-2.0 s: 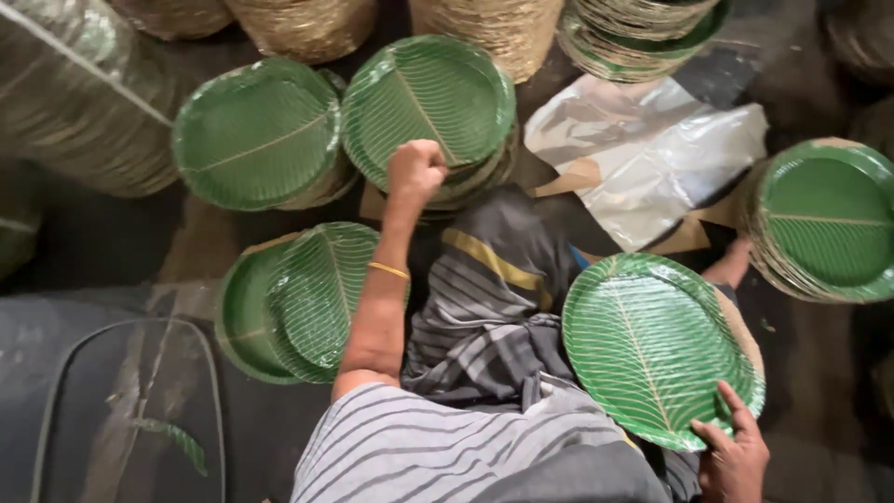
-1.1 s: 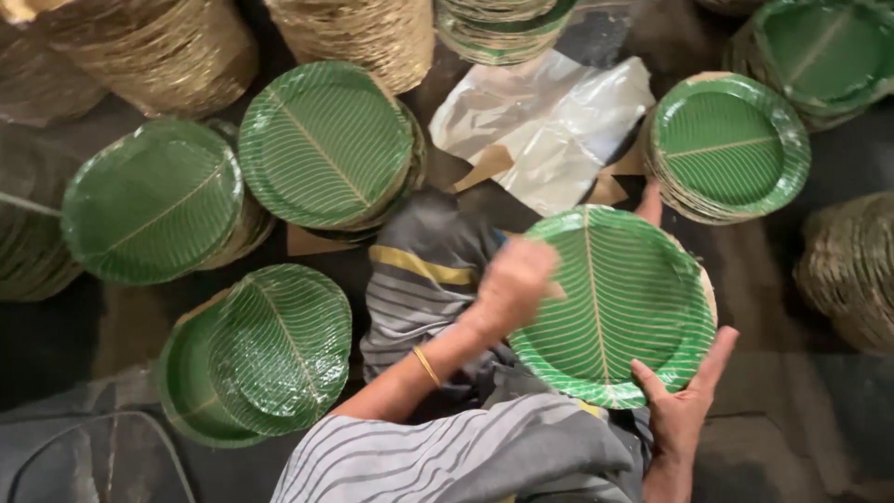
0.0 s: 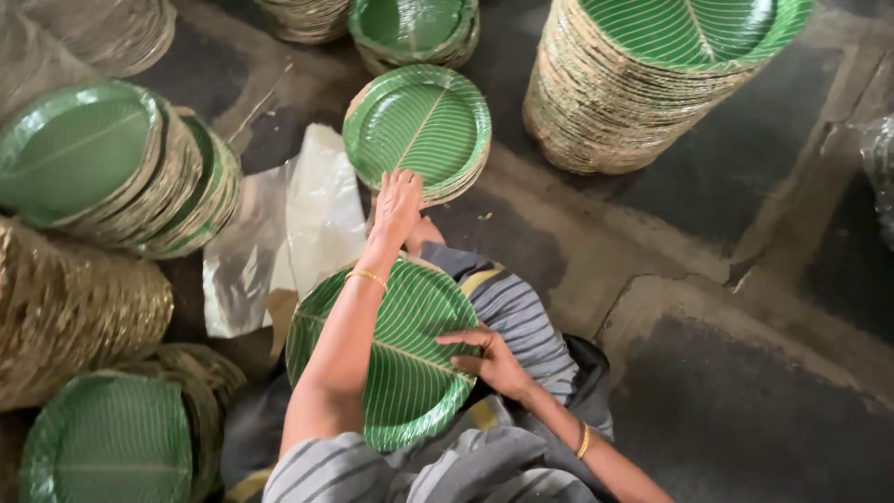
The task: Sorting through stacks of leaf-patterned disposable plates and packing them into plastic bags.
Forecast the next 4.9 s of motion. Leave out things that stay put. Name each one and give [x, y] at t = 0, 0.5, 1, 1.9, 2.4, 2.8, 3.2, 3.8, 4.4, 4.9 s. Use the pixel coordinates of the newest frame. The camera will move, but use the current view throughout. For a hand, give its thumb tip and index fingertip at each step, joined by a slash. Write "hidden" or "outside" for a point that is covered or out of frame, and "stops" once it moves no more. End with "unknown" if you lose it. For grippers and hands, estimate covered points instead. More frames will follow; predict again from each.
bundle of green leaf-patterned plates: [384, 349] [382, 346] [392, 334] [410, 325] [421, 310] [396, 321] [382, 352] [409, 329] [403, 334] [411, 345]
green leaf-patterned plate: [416, 129] [393, 129] [381, 333] [427, 305] hidden hidden hidden hidden hidden hidden
green leaf-patterned plate: [105, 450] [105, 450] [105, 450] outside [379, 339] [380, 331] [357, 347] [401, 317] [400, 332] [408, 343]
green leaf-patterned plate: hidden [406, 146] [406, 146] [406, 146] [406, 146] [406, 146] [406, 146] [406, 146] [406, 146] [418, 132]
left hand: [418, 196]/[418, 180] [386, 161]/[380, 162] [434, 409]/[428, 403] outside [435, 442]/[430, 436] [432, 439]/[429, 430] [413, 419]/[399, 415] [344, 417]/[352, 406] [454, 417]/[446, 399] [412, 198]/[414, 189]
right hand: [455, 364]/[440, 341] [449, 358]/[437, 336] [491, 308]/[461, 312] [494, 315]/[467, 301] [526, 306]/[501, 303] [504, 310]/[486, 311] [398, 394]/[411, 339] [508, 315]/[498, 329] [499, 322]/[483, 321] [492, 344]/[483, 335]

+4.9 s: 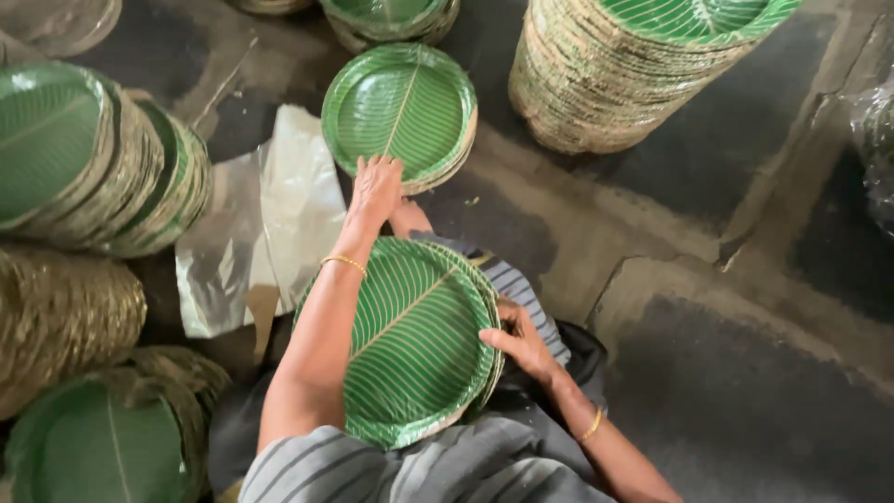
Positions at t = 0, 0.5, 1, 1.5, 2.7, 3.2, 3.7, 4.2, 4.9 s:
bundle of green leaf-patterned plates: [401, 341] [406, 337] [400, 322] [348, 364] [314, 388] [316, 384] [288, 401] [332, 375] [502, 289]
green leaf-patterned plate: [398, 112] [379, 127] [388, 341] [300, 368] [255, 401] [255, 394] hidden hidden hidden
left hand: [395, 182]/[397, 173] [379, 153]/[379, 155] [487, 410]/[477, 401] [379, 407]/[374, 411] [373, 448]/[344, 431] [359, 436]/[348, 429] [248, 484]/[236, 478] [354, 445]/[327, 429] [404, 301]/[395, 282]
right hand: [485, 336]/[475, 327] [488, 331]/[481, 325] [506, 312]/[499, 317] [374, 401]/[376, 334] [353, 402]/[355, 355] [349, 420]/[355, 356] [367, 416]/[366, 355] [378, 405]/[378, 310] [575, 304]/[590, 258]

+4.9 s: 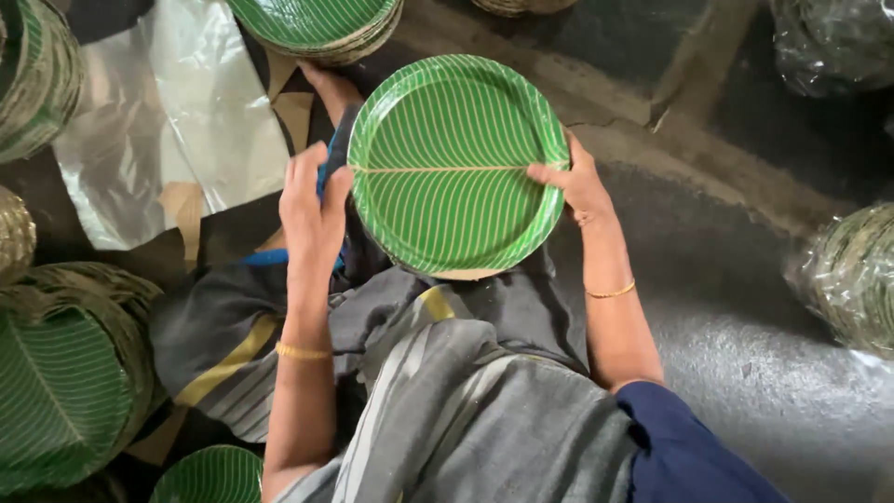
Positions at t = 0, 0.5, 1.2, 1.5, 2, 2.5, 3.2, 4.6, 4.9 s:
bundle of green leaf-patterned plates: [458, 166] [452, 178] [481, 178] [484, 176] [473, 170] [478, 177] [471, 184] [457, 173] [455, 171]
left hand: [350, 176]/[337, 156] [385, 180]/[383, 173] [411, 141]/[398, 139] [400, 186]/[389, 187] [394, 170]/[387, 172] [410, 140]/[397, 148] [403, 145]/[393, 150] [269, 152]/[252, 150] [271, 149]/[253, 145]
right hand: [534, 170]/[547, 123] [515, 175]/[543, 125] [436, 219]/[437, 144] [410, 234]/[407, 163] [430, 228]/[418, 160] [423, 248]/[402, 180] [427, 259]/[402, 197] [393, 225]/[382, 147] [391, 223]/[380, 145]

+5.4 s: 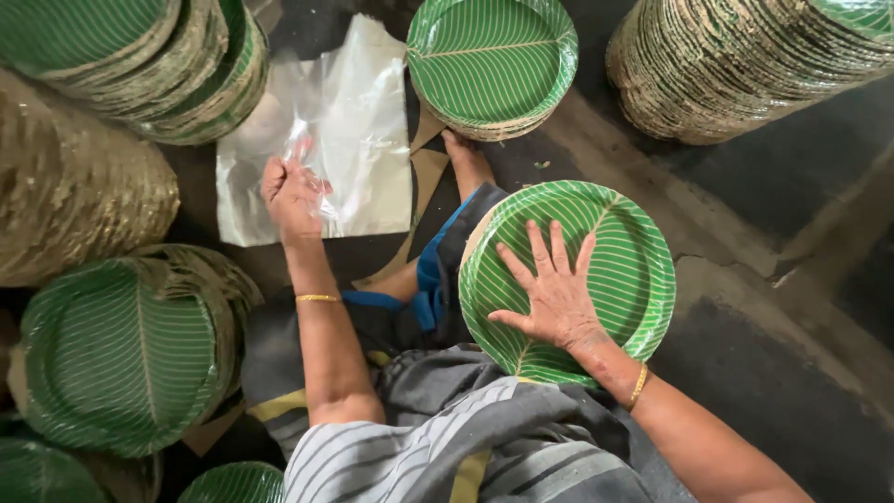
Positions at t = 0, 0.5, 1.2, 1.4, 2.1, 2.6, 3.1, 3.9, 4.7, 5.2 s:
bundle of green leaf-patterned plates: [567, 282] [566, 311] [595, 327] stops
clear plastic bag: [307, 147] [456, 362] [557, 328] [571, 320] [595, 331] [620, 356] [581, 368] [572, 428] [571, 154] [550, 161]
left hand: [293, 159]/[300, 171] [506, 359]/[524, 333] [572, 407]/[556, 387] [572, 415]/[558, 394] [573, 415]/[558, 396] [574, 355]/[568, 343] [406, 269]/[405, 285] [437, 369]/[480, 358] [440, 185]/[446, 139] [437, 220]/[442, 215]
right hand: [490, 316]/[501, 244] [512, 315]/[495, 281] [604, 314]/[589, 298] [599, 298]/[591, 296] [602, 311]/[605, 314] [566, 329]/[572, 336] [607, 318]/[610, 323] [609, 302]/[598, 300] [650, 195]/[650, 171] [652, 229]/[643, 216]

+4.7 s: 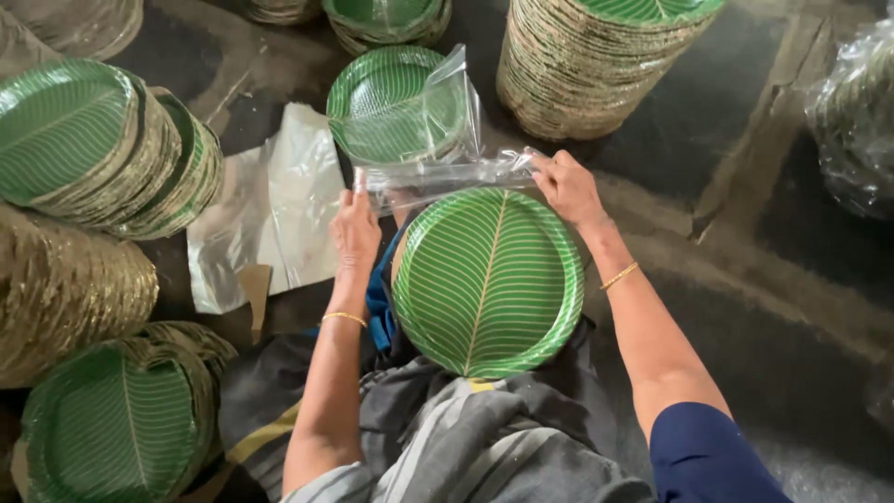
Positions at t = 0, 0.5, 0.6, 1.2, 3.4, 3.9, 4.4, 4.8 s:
green leaf-patterned plate: [397, 103] [397, 103] [397, 103] [397, 103] [397, 103] [397, 103] [430, 71] [426, 76]
clear plastic bag: [426, 147] [421, 161] [425, 170] [473, 223] hidden hidden hidden hidden
left hand: [367, 209]/[361, 171] [371, 239]/[376, 234] [386, 243]/[388, 248] [424, 337]/[409, 336] [354, 282]/[361, 270] [366, 260]/[354, 259] [426, 188]/[419, 161] [414, 174]/[409, 161]
right hand: [534, 175]/[528, 157] [552, 205]/[542, 197] [556, 201]/[542, 189] [596, 245]/[595, 239] outside [443, 293]/[425, 292] [436, 297]/[419, 302] [435, 298]/[416, 302]

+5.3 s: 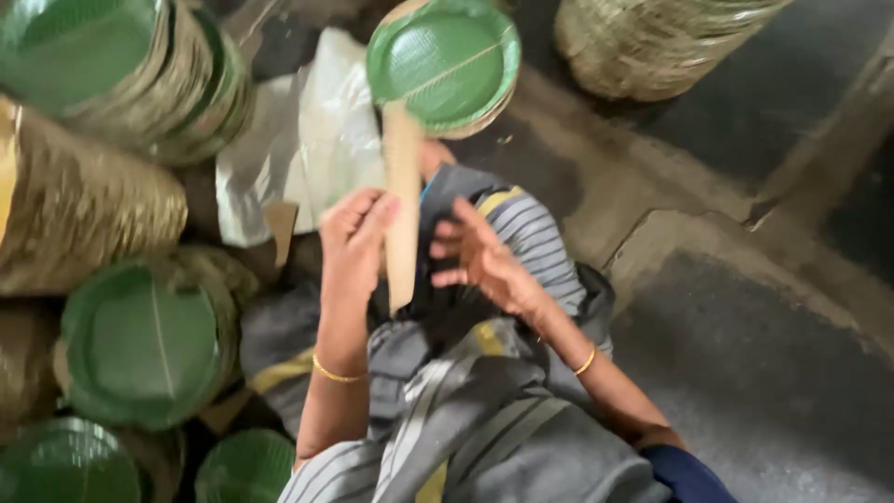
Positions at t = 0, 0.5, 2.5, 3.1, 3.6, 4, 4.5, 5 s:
green leaf-patterned plate: [401, 203] [366, 260] [392, 323] hidden hidden hidden hidden hidden
flattened glossy green leaf-patterned plate: [247, 469] [247, 469] [247, 469] outside [332, 355] [347, 331] [357, 299] [386, 283]
green leaf-patterned plate: [67, 465] [67, 465] [67, 465] [67, 465] [67, 465] [67, 465] [67, 465] outside
left hand: [392, 201]/[396, 206] [427, 306]/[424, 292] [311, 395]/[301, 378] outside [453, 360]/[447, 356] [299, 372]/[244, 372] [233, 388]/[231, 382] outside
right hand: [485, 252]/[452, 203] [415, 280]/[407, 223] unknown

